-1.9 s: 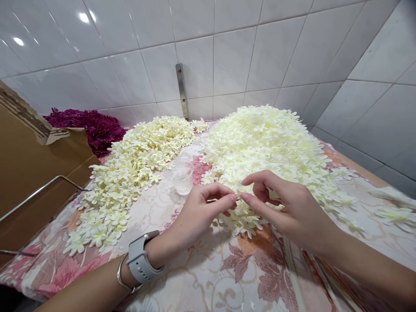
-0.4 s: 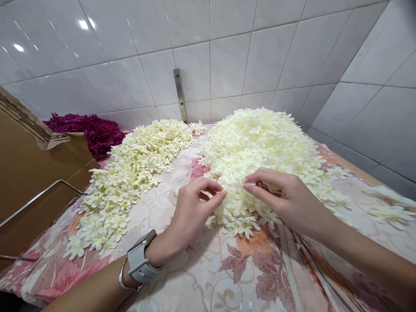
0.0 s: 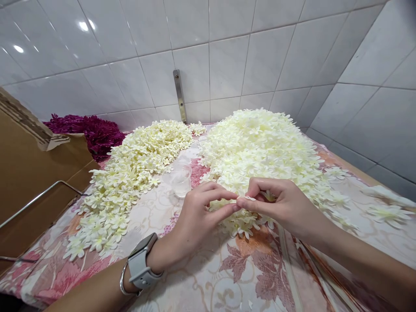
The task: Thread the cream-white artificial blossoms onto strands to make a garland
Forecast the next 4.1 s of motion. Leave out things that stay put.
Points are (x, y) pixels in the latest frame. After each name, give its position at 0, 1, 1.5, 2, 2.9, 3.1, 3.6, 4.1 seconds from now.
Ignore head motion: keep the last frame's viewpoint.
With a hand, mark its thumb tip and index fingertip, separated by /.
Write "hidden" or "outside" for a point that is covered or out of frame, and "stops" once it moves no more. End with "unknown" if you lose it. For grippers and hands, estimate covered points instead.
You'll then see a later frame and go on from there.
cream-white blossom stack: (239, 202) (235, 196) (234, 192) (238, 196) (247, 207) (241, 208) (218, 181) (240, 197)
left hand: (241, 206)/(243, 203) (219, 190)/(229, 181) (231, 193)/(234, 198) (237, 198)/(237, 198) (242, 204)/(244, 210) (235, 205)/(236, 212) (216, 185)/(217, 191) (243, 200)/(233, 196)
right hand: (234, 200)/(253, 210) (261, 173)/(248, 157) (237, 206)/(230, 179) (240, 194)/(244, 209) (234, 214)/(260, 220) (232, 214)/(259, 219) (251, 178)/(257, 190) (245, 195)/(243, 204)

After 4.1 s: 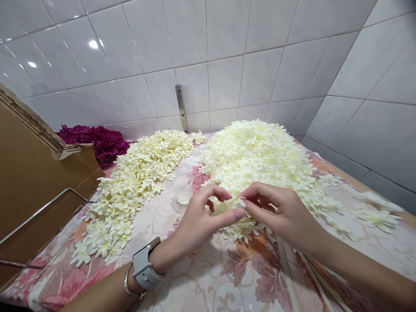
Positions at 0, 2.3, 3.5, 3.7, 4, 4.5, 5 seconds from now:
cream-white blossom stack: hidden (128, 149) (139, 268) (143, 263) (142, 266) (163, 253) (202, 224)
left hand: (241, 205)/(233, 202) (135, 158)/(143, 160) (138, 255)/(143, 232) (132, 247)/(146, 227) (125, 249)/(144, 228) (145, 224)/(163, 214) (227, 182)/(243, 190)
right hand: (243, 201)/(242, 209) outside (170, 196)/(173, 191) (163, 190)/(167, 187) (160, 192)/(164, 190) (161, 220)/(172, 229) (246, 188)/(247, 196)

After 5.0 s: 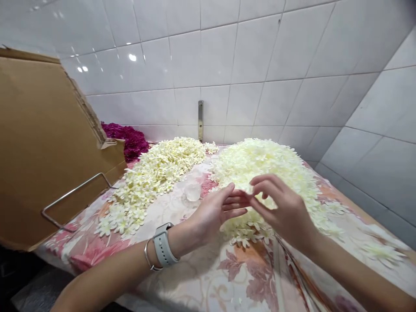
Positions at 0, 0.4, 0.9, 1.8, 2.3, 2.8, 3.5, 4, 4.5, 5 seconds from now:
cream-white blossom stack: (210, 217) (237, 203) (246, 210) (246, 210) (236, 203) (248, 207) (240, 207) (241, 207) (236, 205) (242, 212)
left hand: (235, 187)/(248, 196) (240, 202)/(247, 211) (247, 217)/(257, 214) (248, 214)/(250, 220) (237, 202)/(238, 210) (247, 211)/(254, 216) (245, 211)/(248, 215) (248, 211)/(245, 214) (241, 206)/(238, 210) (246, 213)/(240, 216)
right hand: (251, 194)/(251, 201) (244, 208)/(232, 198) (250, 210)/(240, 203) (248, 211)/(243, 214) (247, 212)/(236, 196) (249, 211)/(245, 210) (249, 212)/(232, 201) (246, 211)/(244, 211) (254, 202)/(249, 195) (247, 211)/(246, 215)

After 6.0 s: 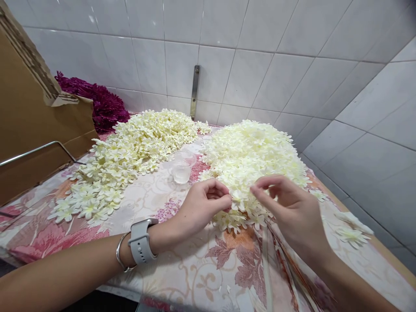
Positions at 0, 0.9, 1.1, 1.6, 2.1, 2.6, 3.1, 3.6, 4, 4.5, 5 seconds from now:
right hand: (253, 188)/(256, 186) (262, 186)/(269, 177) (243, 200)/(246, 197) (250, 192)/(247, 196) (244, 197)/(242, 200) (257, 188)/(263, 180) (248, 196)/(245, 201) (246, 194)/(246, 198) (244, 198)/(246, 201) (248, 194)/(247, 197) (246, 197)/(242, 203)

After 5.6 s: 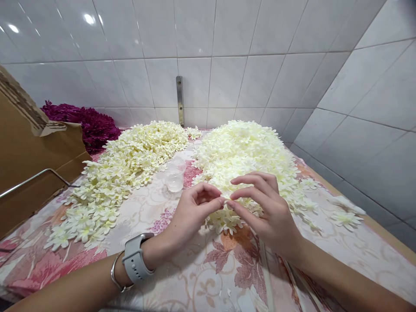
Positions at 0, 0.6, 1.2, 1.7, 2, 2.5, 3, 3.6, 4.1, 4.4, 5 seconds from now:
left hand: (229, 200)/(223, 199) (234, 202)/(224, 197) (229, 198)/(220, 195) (234, 203)/(228, 198) (230, 201)/(224, 200) (230, 199)/(230, 203) (229, 200)/(228, 206) (228, 199)/(229, 206) (226, 198)/(227, 198) (232, 202)/(227, 194) (228, 197)/(224, 196)
right hand: (233, 198)/(232, 203) (232, 198)/(234, 202) (237, 190)/(237, 197) (232, 196)/(234, 201) (234, 194)/(232, 202) (235, 196)/(236, 203) (234, 194)/(234, 202) (247, 185)/(245, 188) (243, 186)/(239, 177) (235, 197)/(230, 201) (234, 196)/(234, 203)

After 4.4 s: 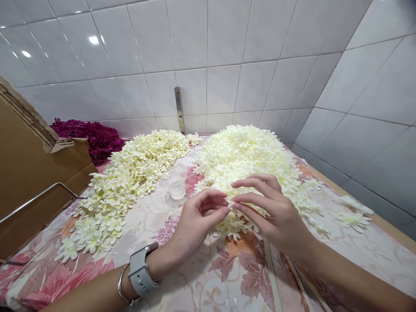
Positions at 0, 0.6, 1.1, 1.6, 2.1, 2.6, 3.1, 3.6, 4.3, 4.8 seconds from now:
cream-white blossom stack: hidden hidden hidden hidden hidden hidden hidden (150, 189) (143, 204) (147, 211)
left hand: (233, 208)/(228, 200) (229, 203)/(225, 202) (227, 202)/(222, 201) (230, 206)/(229, 201) (217, 197)/(216, 185) (146, 156)/(150, 142) (142, 190)/(146, 196) (144, 195)/(152, 191) (141, 210)/(146, 204) (146, 218)/(151, 211)
right hand: (236, 202)/(231, 207) (234, 202)/(235, 208) (233, 200)/(233, 206) (231, 205)/(239, 210) (256, 172)/(264, 150) (257, 174)/(257, 165) (253, 180)/(247, 178) (158, 185)/(160, 184) (164, 195)/(168, 193) (159, 195)/(164, 193)

